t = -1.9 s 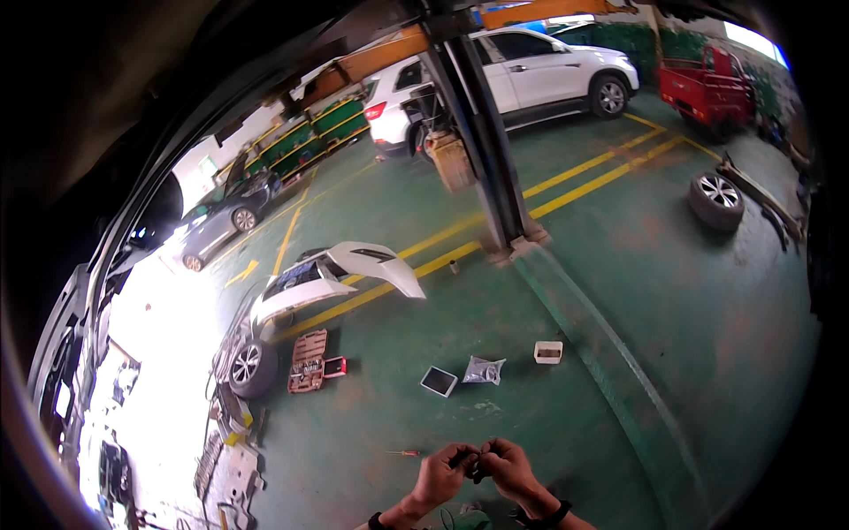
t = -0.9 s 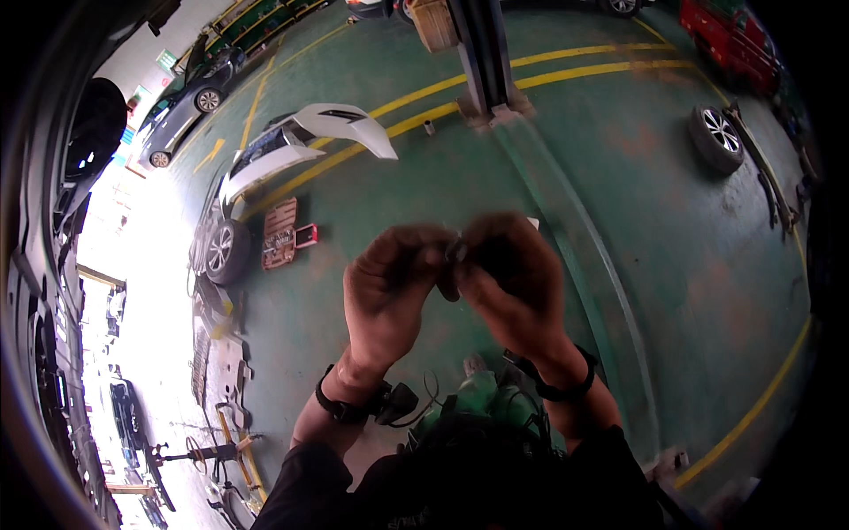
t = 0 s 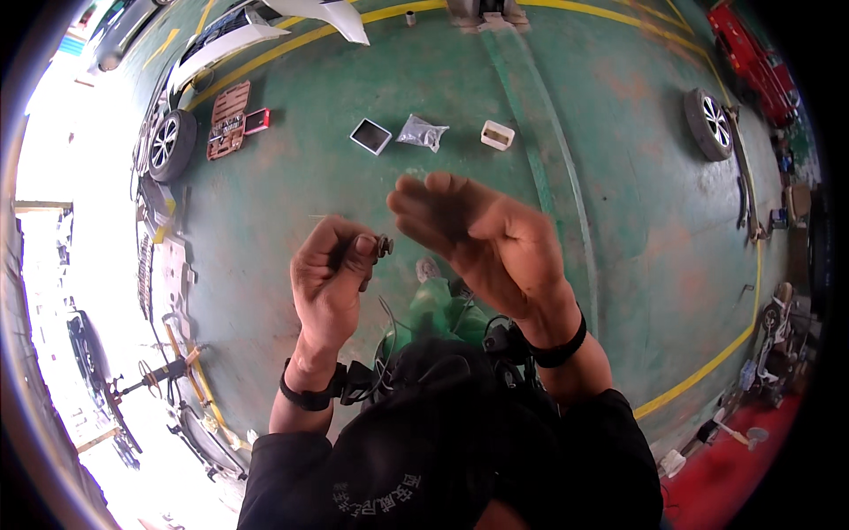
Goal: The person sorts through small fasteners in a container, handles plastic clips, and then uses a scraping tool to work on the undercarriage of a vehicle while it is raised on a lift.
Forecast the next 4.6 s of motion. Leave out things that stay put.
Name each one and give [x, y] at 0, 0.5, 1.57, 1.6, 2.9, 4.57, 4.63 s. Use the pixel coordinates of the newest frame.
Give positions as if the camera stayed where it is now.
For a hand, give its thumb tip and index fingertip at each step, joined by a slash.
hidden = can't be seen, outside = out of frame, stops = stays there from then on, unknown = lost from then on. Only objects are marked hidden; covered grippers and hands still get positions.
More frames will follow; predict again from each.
small black plastic clip: [382, 246] [345, 241] [376, 154] [377, 155] hidden [363, 178] [370, 180]
left hand: [363, 233]/[371, 245] [330, 220]/[338, 251] [373, 154]/[374, 157] [374, 155]/[375, 157] [378, 154]/[377, 153] [359, 179]/[365, 177] [366, 181]/[371, 180]
right hand: [476, 226]/[436, 182] [431, 194]/[417, 196] [424, 143]/[423, 147] [428, 144]/[426, 147] [383, 150]/[381, 148] [367, 171]/[365, 170] [374, 174]/[372, 173]

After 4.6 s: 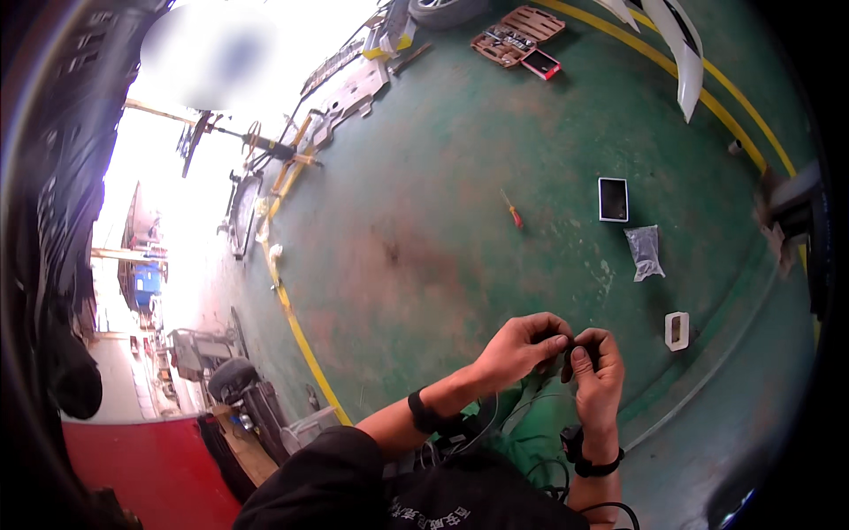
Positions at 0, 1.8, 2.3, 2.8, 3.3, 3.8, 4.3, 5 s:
small black plastic clip: [570, 343] [493, 521] hidden hidden [568, 432] [445, 314] [418, 232] hidden
left hand: [566, 339]/[571, 339] [502, 508]/[526, 507] unknown
right hand: [579, 346]/[579, 343] outside/[521, 524] unknown

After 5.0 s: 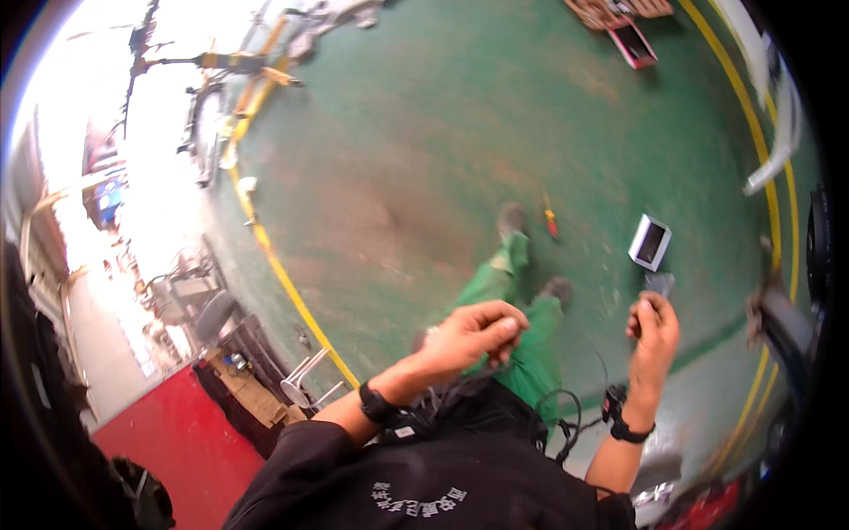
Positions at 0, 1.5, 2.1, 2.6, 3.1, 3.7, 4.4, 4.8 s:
yellow and black utility knife scraper: hidden hidden hidden hidden hidden outside [216, 110] [276, 212]
left hand: [512, 322]/[521, 328] [350, 43]/[361, 43] [201, 67]/[204, 65] [158, 77]/[160, 78] [146, 94]/[149, 92] [153, 42]/[156, 41] [208, 3]/[217, 3] outside
right hand: [646, 300]/[641, 296] outside outside [160, 5]/[165, 1] [158, 21]/[159, 18] outside [214, 102]/[230, 108] [270, 188]/[283, 206]

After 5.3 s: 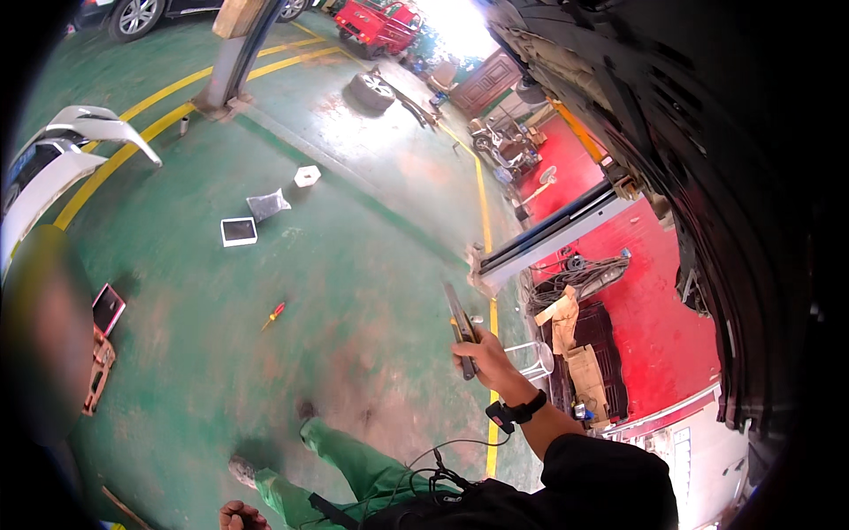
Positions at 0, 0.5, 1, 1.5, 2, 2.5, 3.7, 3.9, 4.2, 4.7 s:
yellow and black utility knife scraper: [460, 327] [475, 229] [484, 188] [483, 121] [505, 31] [508, 7] outside stops
left hand: [232, 514]/[235, 501] [279, 368]/[283, 360] [293, 276]/[295, 273] [324, 167]/[326, 170] [410, 85]/[409, 90] [419, 67]/[417, 76] [420, 56]/[419, 65] [420, 56]/[420, 61] [422, 53]/[422, 60] outside
right hand: [454, 345]/[458, 337] [470, 238]/[474, 237] [478, 198]/[483, 196] [478, 123]/[478, 126] [496, 36]/[497, 35] [497, 10]/[499, 7] outside stops

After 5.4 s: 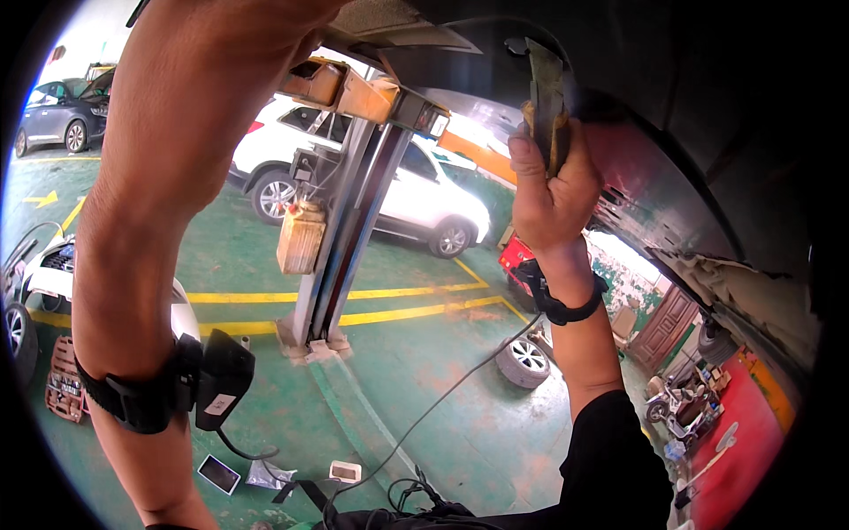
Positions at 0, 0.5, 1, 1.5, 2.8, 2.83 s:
yellow and black utility knife scraper: [545, 110] [539, 114] [465, 268] [570, 186] [662, 150] [667, 149]
left hand: outside outside outside outside/[427, 2] outside/[417, 40] [452, 1]/[418, 39]
right hand: [513, 133]/[531, 125] [511, 138]/[528, 134] [458, 279]/[468, 265] [534, 230]/[532, 209] [596, 137]/[622, 134] [598, 134]/[621, 133]

